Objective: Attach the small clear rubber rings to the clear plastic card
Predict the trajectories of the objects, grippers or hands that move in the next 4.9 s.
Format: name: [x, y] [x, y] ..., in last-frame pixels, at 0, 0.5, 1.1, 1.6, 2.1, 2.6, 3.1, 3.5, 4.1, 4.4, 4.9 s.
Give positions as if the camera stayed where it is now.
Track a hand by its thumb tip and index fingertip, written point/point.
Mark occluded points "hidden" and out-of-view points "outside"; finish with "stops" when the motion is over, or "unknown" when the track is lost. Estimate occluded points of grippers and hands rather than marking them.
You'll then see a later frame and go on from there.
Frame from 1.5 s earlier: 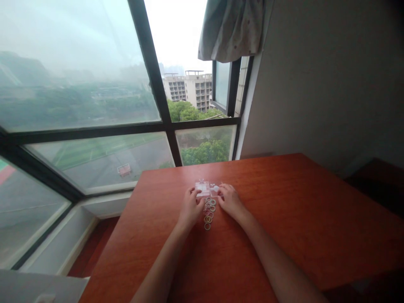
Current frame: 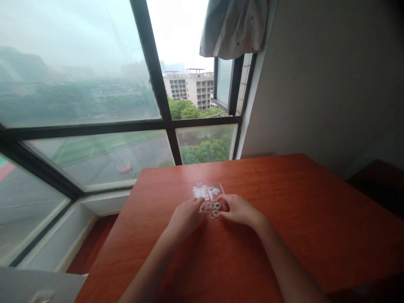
left hand: [204, 212]/[204, 206] [197, 203]/[200, 200] [197, 206]/[201, 205] [195, 205]/[198, 204] [194, 204]/[198, 203] [194, 204]/[197, 205] [196, 210]/[197, 213] stops
right hand: [221, 215]/[218, 208] [221, 198]/[218, 196] [221, 202]/[220, 204] [220, 202]/[219, 203] [218, 210]/[216, 210] stops

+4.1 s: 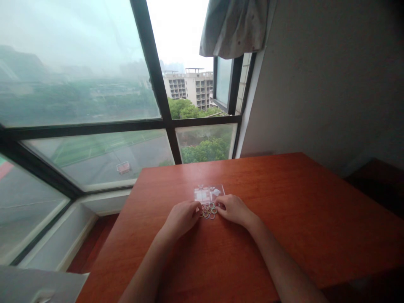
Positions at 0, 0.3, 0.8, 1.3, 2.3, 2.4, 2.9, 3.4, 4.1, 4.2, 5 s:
left hand: [198, 211]/[199, 214] [197, 211]/[199, 213] [198, 211]/[199, 213] [200, 210]/[202, 212] [204, 212]/[204, 215] [206, 212]/[206, 215] [215, 213]/[214, 216] [200, 198]/[199, 201] [194, 194]/[195, 195] [194, 196]/[195, 197] [195, 201]/[195, 204]
right hand: [218, 208]/[217, 209] [218, 208]/[216, 209] [217, 209]/[215, 209] [214, 206]/[213, 207] [212, 193]/[211, 193] [215, 194]/[213, 195] [218, 197]/[216, 197] [220, 205]/[216, 206] [221, 208]/[217, 210] [219, 206]/[216, 207] [199, 191]/[197, 190]

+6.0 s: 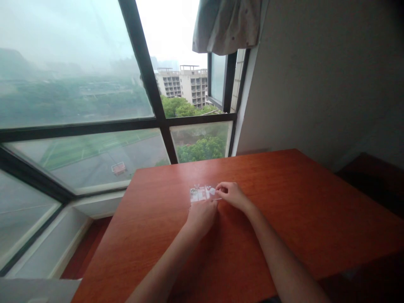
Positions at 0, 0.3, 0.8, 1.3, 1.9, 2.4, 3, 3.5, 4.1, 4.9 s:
left hand: [214, 207]/[214, 210] [212, 208]/[213, 209] [193, 190]/[193, 190] [191, 192]/[191, 192] [188, 200]/[189, 202] [187, 201]/[188, 204] [197, 212]/[200, 217] [200, 215]/[202, 220] [196, 212]/[198, 216] [189, 192]/[189, 193]
right hand: [218, 192]/[217, 193] [217, 193]/[215, 194] [215, 199]/[212, 200] [212, 208]/[209, 208] [212, 200]/[210, 201] [197, 190]/[195, 190] [210, 193]/[208, 194] [213, 195]/[210, 195] [212, 196]/[210, 197] [215, 206]/[214, 207]

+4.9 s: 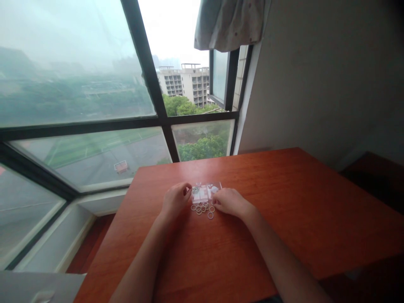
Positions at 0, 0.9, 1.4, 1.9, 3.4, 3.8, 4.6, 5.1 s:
left hand: [190, 190]/[191, 191] [188, 205]/[189, 208] [191, 206]/[193, 208] [200, 209]/[200, 212] [189, 198]/[192, 199] [191, 198]/[193, 199] [189, 200]/[191, 202] [193, 209]/[196, 213]
right hand: [217, 204]/[215, 206] [200, 189]/[197, 189] [210, 194]/[208, 195] [215, 202]/[212, 202] [210, 211]/[209, 212] [210, 211]/[210, 212] [207, 205]/[205, 205] [202, 196]/[200, 197]

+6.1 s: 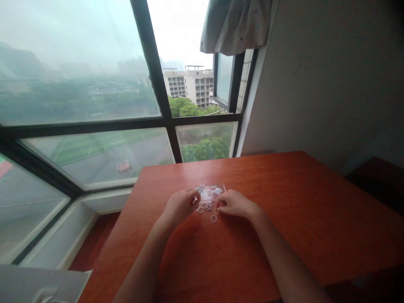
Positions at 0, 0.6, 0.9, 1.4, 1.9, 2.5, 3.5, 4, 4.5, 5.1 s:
left hand: [196, 200]/[197, 204] [193, 199]/[194, 199] [192, 199]/[194, 200] [199, 206]/[200, 208] [202, 208]/[202, 211] [201, 211]/[204, 212] [194, 199]/[196, 199] [194, 202]/[194, 205] [197, 207]/[197, 209] [197, 209]/[197, 213]
right hand: [220, 210]/[217, 211] [220, 211]/[217, 215] [211, 203]/[209, 203] [208, 196]/[205, 196] [210, 198]/[208, 199] [210, 199]/[208, 199] [211, 199]/[209, 199] [213, 200]/[210, 200] [214, 206]/[209, 208] [215, 206]/[211, 207]

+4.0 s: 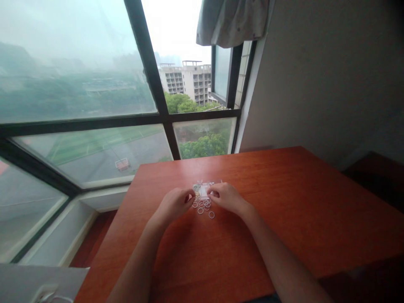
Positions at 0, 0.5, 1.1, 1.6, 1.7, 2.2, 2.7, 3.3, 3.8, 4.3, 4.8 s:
left hand: [192, 199]/[192, 202] [195, 203]/[195, 206] [195, 205]/[195, 210] [194, 205]/[195, 209] [194, 205]/[194, 210] [196, 205]/[198, 207] [198, 204]/[198, 207] [200, 206]/[199, 209] [201, 206]/[199, 210] [195, 196]/[197, 197] [201, 186]/[201, 186]
right hand: [211, 196]/[208, 196] [212, 203]/[207, 204] [213, 202]/[209, 203] [215, 202]/[210, 205] [214, 203]/[210, 206] [215, 197]/[212, 198] [210, 185]/[208, 185] [209, 185]/[207, 184] [212, 190]/[209, 190] [211, 208]/[208, 210] [207, 211]/[207, 215]

